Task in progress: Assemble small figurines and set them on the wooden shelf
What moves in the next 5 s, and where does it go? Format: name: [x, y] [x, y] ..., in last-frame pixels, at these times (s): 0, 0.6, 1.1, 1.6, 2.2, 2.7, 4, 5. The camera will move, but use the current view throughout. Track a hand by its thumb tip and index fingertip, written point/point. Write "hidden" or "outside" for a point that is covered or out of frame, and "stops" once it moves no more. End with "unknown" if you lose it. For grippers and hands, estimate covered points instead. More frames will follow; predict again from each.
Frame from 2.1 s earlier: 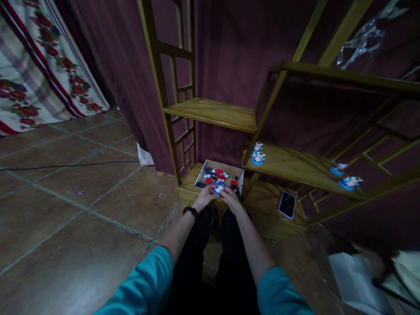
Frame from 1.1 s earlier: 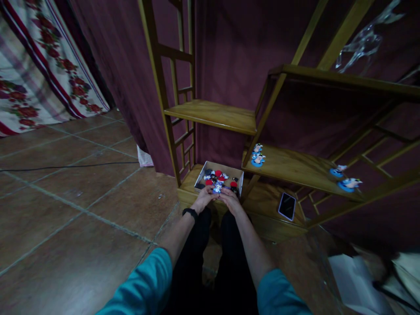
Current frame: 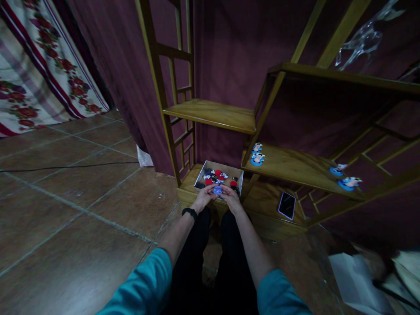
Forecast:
left hand: [219, 198]/[219, 186] [220, 196]/[219, 188] [221, 194]/[217, 189] [222, 195]/[219, 189] [221, 198]/[220, 191] [219, 200]/[220, 190] [218, 200]/[220, 193] [220, 197]/[218, 196]

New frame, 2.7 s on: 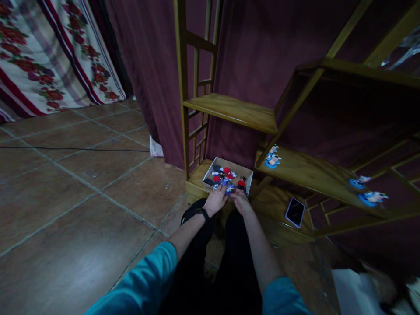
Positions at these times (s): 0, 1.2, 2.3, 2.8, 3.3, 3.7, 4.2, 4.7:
left hand: [228, 197]/[229, 187] [226, 197]/[229, 190] [229, 194]/[226, 193] [228, 191]/[227, 189] [227, 188]/[227, 187] [228, 190]/[227, 187] [230, 194]/[225, 188] [228, 196]/[226, 189]

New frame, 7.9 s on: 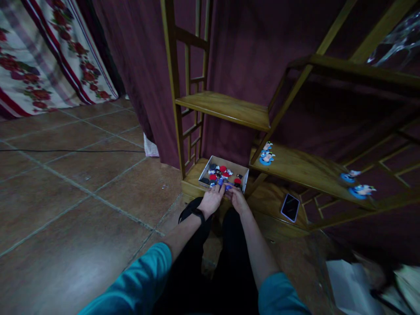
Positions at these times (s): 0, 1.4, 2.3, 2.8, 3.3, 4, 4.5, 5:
left hand: [221, 196]/[225, 187] [223, 191]/[222, 184] [224, 189]/[224, 189] [223, 185]/[222, 192] [222, 184]/[222, 193] [220, 182]/[222, 192] [224, 186]/[223, 189] [224, 192]/[223, 187]

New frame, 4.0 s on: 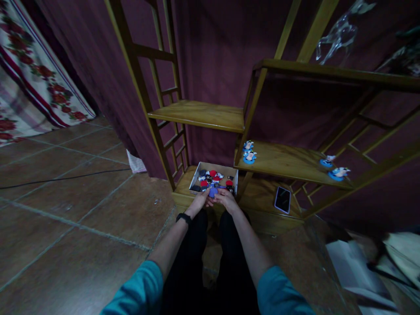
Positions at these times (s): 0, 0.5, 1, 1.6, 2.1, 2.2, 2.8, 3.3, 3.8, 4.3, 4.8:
left hand: [210, 188]/[213, 197] [213, 191]/[213, 195] [215, 197]/[214, 192] [216, 199]/[214, 192] [215, 199]/[213, 192] [215, 199]/[213, 192] [215, 199]/[213, 191] [214, 200]/[214, 191] [215, 200]/[214, 190] [210, 201]/[213, 190] [210, 201]/[214, 190]

